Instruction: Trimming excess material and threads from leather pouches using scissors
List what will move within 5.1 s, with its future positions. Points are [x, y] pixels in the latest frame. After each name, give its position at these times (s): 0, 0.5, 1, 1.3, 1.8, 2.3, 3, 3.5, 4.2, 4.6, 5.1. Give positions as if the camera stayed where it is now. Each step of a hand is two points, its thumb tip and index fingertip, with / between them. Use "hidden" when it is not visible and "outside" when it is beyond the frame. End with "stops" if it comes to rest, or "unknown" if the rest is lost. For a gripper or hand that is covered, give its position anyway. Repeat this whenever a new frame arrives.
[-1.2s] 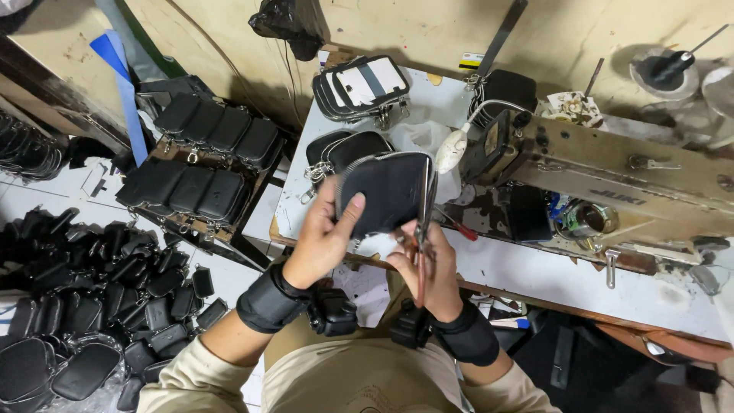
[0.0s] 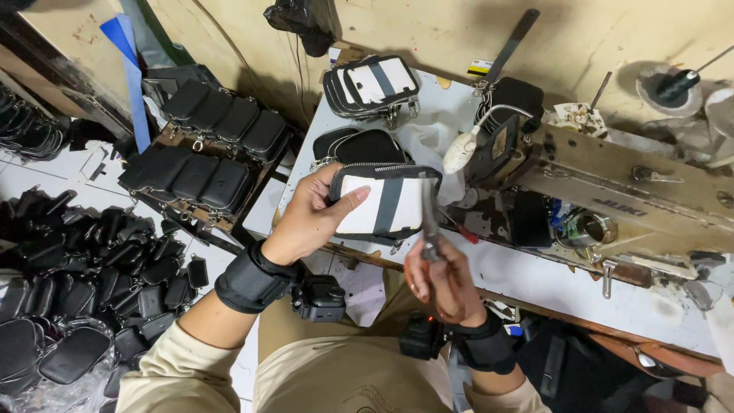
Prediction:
orange-handled scissors: [431, 243] [414, 247] [414, 250] [408, 256] [409, 257] [405, 256] [403, 252] [424, 241] [459, 246] [458, 253] [467, 242]
black zip pouch with white striped back: [384, 202] [387, 205] [389, 211] [381, 211] [376, 220] [377, 223] [375, 224] [367, 236] [371, 103] [381, 39] [397, 70]
left hand: [366, 189]/[367, 177] [366, 188]/[365, 171] [367, 195]/[371, 165] [377, 196]/[378, 181] [365, 179]/[367, 179] [365, 173]/[369, 174] [364, 175]/[369, 176] [354, 189]/[360, 186] [336, 97]/[335, 94] [356, 28]/[347, 32] [381, 135]/[372, 109]
right hand: [437, 259]/[408, 262] [424, 260]/[389, 263] [423, 264]/[391, 265] [415, 269]/[385, 270] [413, 268]/[387, 271] [410, 266]/[383, 269] [398, 265]/[385, 264] [407, 250]/[413, 253] [438, 253]/[438, 249] [440, 260]/[439, 263] [448, 247]/[447, 245]

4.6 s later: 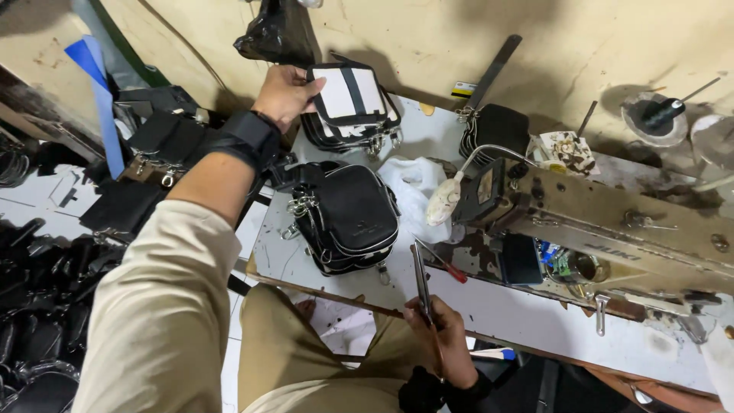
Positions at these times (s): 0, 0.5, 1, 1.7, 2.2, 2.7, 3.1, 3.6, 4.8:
orange-handled scissors: [425, 302] [434, 291] [428, 293] [431, 279] [413, 304] [380, 318] [408, 308] [370, 310] [419, 298]
black zip pouch with white striped back: [347, 94] [361, 126] stops
black zip pouch with white striped back: [358, 208] [358, 208] [360, 205] [364, 281] [334, 301] [340, 318] [332, 300] [368, 297] [339, 312]
left hand: [326, 79]/[317, 81] [349, 181]/[342, 155] [338, 192]/[329, 175] [339, 286]/[341, 261] [337, 257]/[337, 243] [344, 270]/[343, 256] [336, 245]/[332, 227] [345, 254]/[358, 232] [336, 274]/[334, 245]
right hand: [408, 310]/[408, 312] [415, 296]/[415, 294] [411, 298]/[409, 292] [404, 287]/[405, 283] [408, 312]/[392, 301] [385, 337]/[356, 326] [383, 324]/[385, 301] [341, 319]/[372, 281] [394, 298]/[401, 291]

